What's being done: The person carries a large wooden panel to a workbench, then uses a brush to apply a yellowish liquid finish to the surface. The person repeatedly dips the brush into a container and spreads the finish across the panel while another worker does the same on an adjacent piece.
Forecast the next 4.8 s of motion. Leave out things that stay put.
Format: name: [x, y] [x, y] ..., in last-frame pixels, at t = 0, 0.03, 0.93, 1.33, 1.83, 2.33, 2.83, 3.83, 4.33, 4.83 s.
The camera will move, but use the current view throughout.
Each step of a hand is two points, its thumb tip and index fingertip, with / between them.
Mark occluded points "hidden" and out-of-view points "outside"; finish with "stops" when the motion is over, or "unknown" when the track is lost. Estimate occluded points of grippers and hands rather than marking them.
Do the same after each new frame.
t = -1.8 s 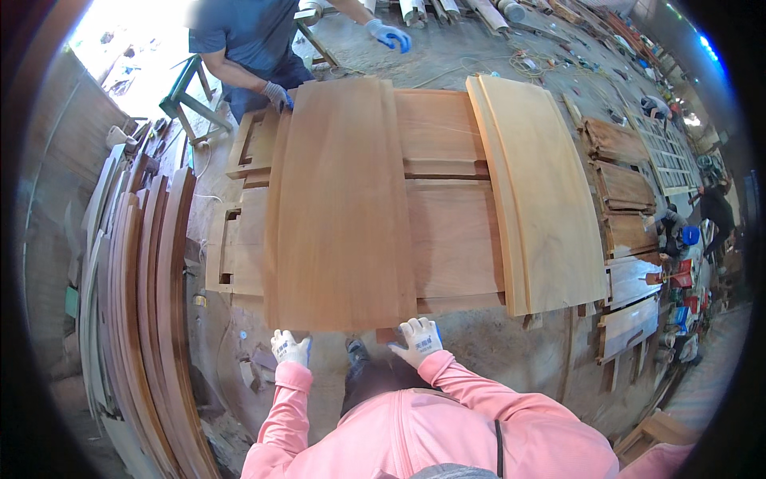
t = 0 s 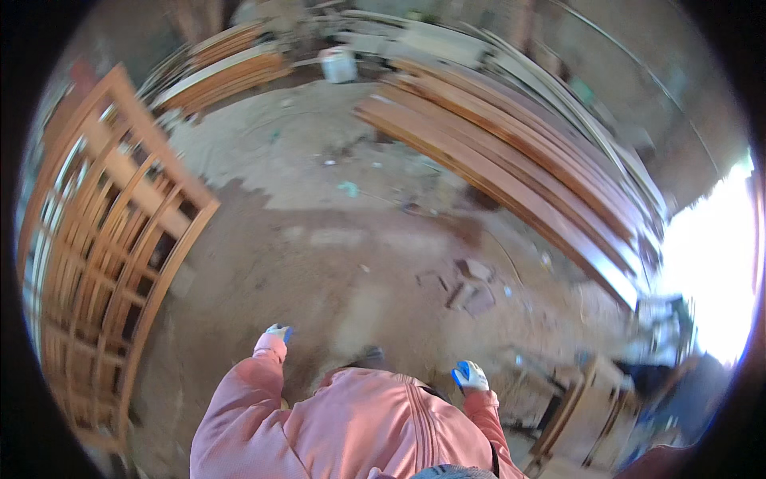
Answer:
left hand: [293, 334]/[288, 332] [281, 334]/[276, 333] [287, 288]/[287, 288] [238, 227]/[237, 232] [203, 127]/[202, 136] [181, 155]/[182, 158] [163, 117]/[164, 119] [137, 128]/[138, 129] [151, 109]/[153, 111] [150, 100]/[149, 103]
right hand: [450, 380]/[458, 372] [450, 367]/[457, 359] [338, 153]/[343, 151] [321, 152]/[325, 154] [275, 125]/[278, 127] [202, 90]/[204, 92] [219, 98]/[223, 98] [173, 108]/[176, 110] [159, 109]/[162, 112] [155, 104]/[158, 105]

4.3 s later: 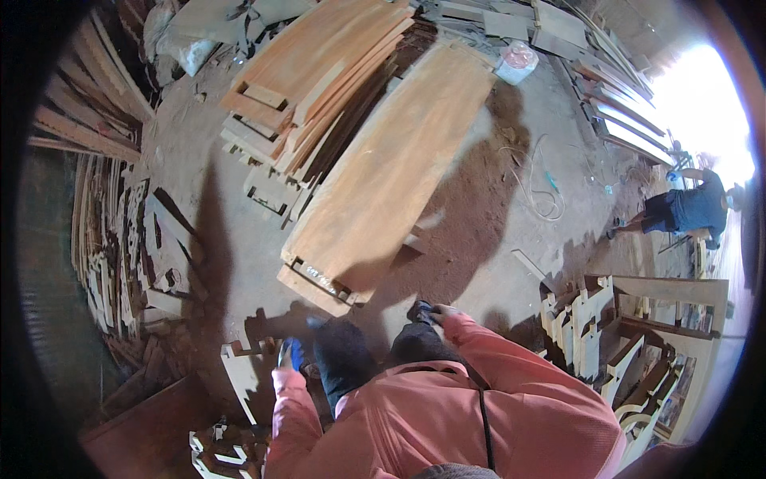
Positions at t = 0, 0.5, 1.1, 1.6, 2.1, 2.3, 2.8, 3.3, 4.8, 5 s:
stack of reddish-brown slotted wooden panels: [321, 57] [321, 57] [321, 57] [314, 64] [319, 57] [318, 55] [317, 44] [326, 47] [554, 171] [571, 177]
left hand: [289, 342]/[290, 337] [231, 330]/[235, 337] [212, 187]/[218, 191] [243, 117]/[251, 121] [248, 108]/[258, 112] [247, 101]/[258, 106] [244, 75]/[255, 77] [237, 76]/[249, 78] [470, 216]/[473, 223] [501, 218]/[498, 225]
right hand: [428, 318]/[431, 313] [367, 328]/[370, 320] [332, 210]/[331, 211] [304, 140]/[300, 143] [302, 127]/[299, 131] [303, 120]/[301, 125] [306, 98]/[301, 100] [294, 119]/[296, 117] [523, 267]/[519, 259] [545, 269]/[538, 262]

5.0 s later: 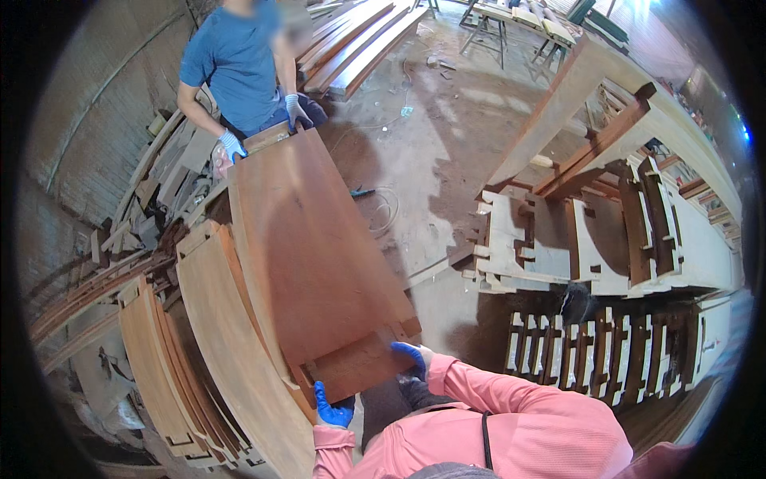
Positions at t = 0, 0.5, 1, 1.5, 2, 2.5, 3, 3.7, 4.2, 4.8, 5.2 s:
stack of reddish-brown slotted wooden panels: [317, 257] [371, 137] [423, 73] [442, 42] [457, 25] [474, 10] [481, 5] [486, 3] [493, 2] stops
left hand: [314, 385]/[327, 375] [330, 276]/[345, 273] [393, 148]/[403, 154] [409, 85]/[414, 91] [435, 53]/[438, 59] [460, 35]/[462, 39] [470, 26]/[472, 29] [472, 24]/[474, 29] [476, 20]/[477, 24] [482, 35]/[475, 41] [496, 68]/[498, 74]
right hand: [396, 351]/[388, 345] [417, 268]/[411, 262] [458, 168]/[450, 171] [456, 99]/[453, 98] [463, 75]/[460, 75] [486, 51]/[484, 53] [494, 38]/[491, 38] [498, 30]/[495, 32] [503, 30]/[503, 34] [509, 46]/[509, 50] [516, 56]/[513, 57]

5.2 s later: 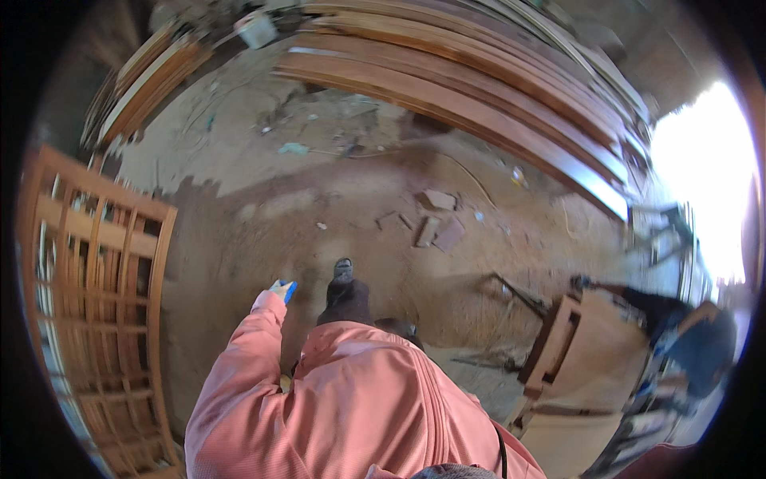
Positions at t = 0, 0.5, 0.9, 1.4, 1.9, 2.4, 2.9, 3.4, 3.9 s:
teal air blow gun with hose: hidden [211, 121] [211, 121] [211, 121] [212, 121] [207, 119] [182, 128] [169, 209] [169, 286]
left hand: [297, 285]/[291, 287] [248, 282]/[255, 289] [219, 232]/[224, 236] [197, 191]/[198, 200] [173, 147]/[175, 146] [169, 154]/[173, 149] [168, 173]/[176, 177] [167, 195]/[174, 197] [177, 173]/[184, 174]
right hand: [433, 387]/[444, 383] [363, 231]/[369, 230] [334, 196]/[340, 197] [245, 117]/[251, 116] [216, 137]/[222, 134] [209, 138]/[213, 140] [180, 147]/[187, 151] [169, 221]/[175, 229] [188, 283]/[189, 298]

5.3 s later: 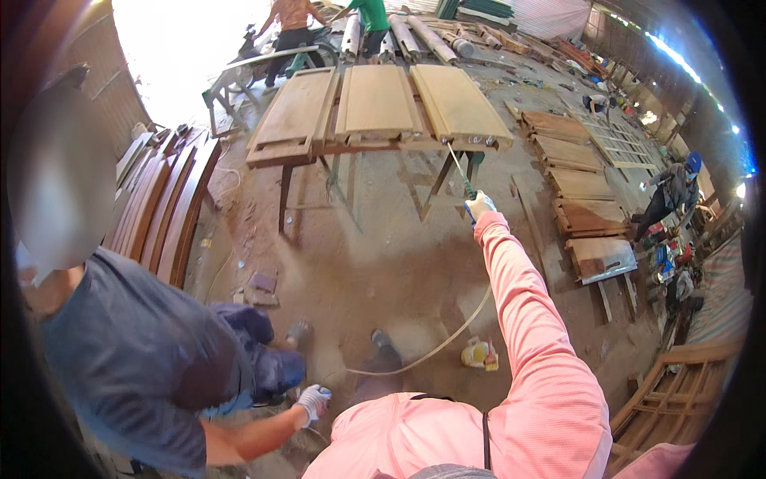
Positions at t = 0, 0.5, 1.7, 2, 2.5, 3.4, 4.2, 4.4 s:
teal air blow gun with hose: [470, 193] [480, 145] [441, 80] [437, 77] [468, 107] [374, 69] [346, 68] [345, 65]
left hand: [324, 413]/[326, 413] [292, 368]/[285, 369] [401, 328]/[396, 333] [388, 300]/[390, 310] [399, 319]/[394, 323] [353, 298]/[355, 303] [310, 270]/[313, 277] [313, 276]/[317, 281]
right hand: [467, 200]/[474, 197] [479, 173]/[482, 169] [439, 109]/[441, 113] [435, 101]/[439, 105] [477, 130]/[480, 135] [385, 95]/[388, 94] [361, 95]/[365, 98] [355, 93]/[358, 95]

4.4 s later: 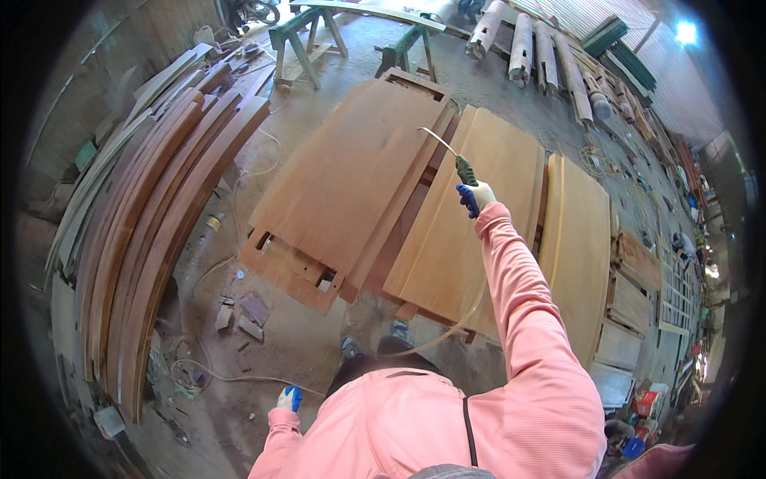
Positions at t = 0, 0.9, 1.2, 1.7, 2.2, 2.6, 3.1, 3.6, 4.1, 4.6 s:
teal air blow gun with hose: [466, 171] [443, 171] [449, 180] [388, 187] [403, 285] [451, 337] [455, 327] [457, 217] [407, 131] [355, 177]
left hand: [295, 386]/[298, 388] [344, 407]/[344, 408] [331, 397]/[331, 396] [336, 384]/[332, 382] [310, 406]/[311, 405] [283, 416]/[285, 418] [288, 401]/[290, 401] [289, 408]/[291, 411] [310, 388]/[310, 386] [317, 403]/[319, 403]
right hand: [458, 185]/[461, 190] [445, 184]/[450, 190] [446, 199]/[451, 206] [393, 202]/[397, 206] [407, 308]/[408, 305] [446, 358]/[451, 358] [450, 346]/[456, 343] [445, 233]/[448, 236] [397, 149]/[401, 153] [365, 192]/[369, 191]

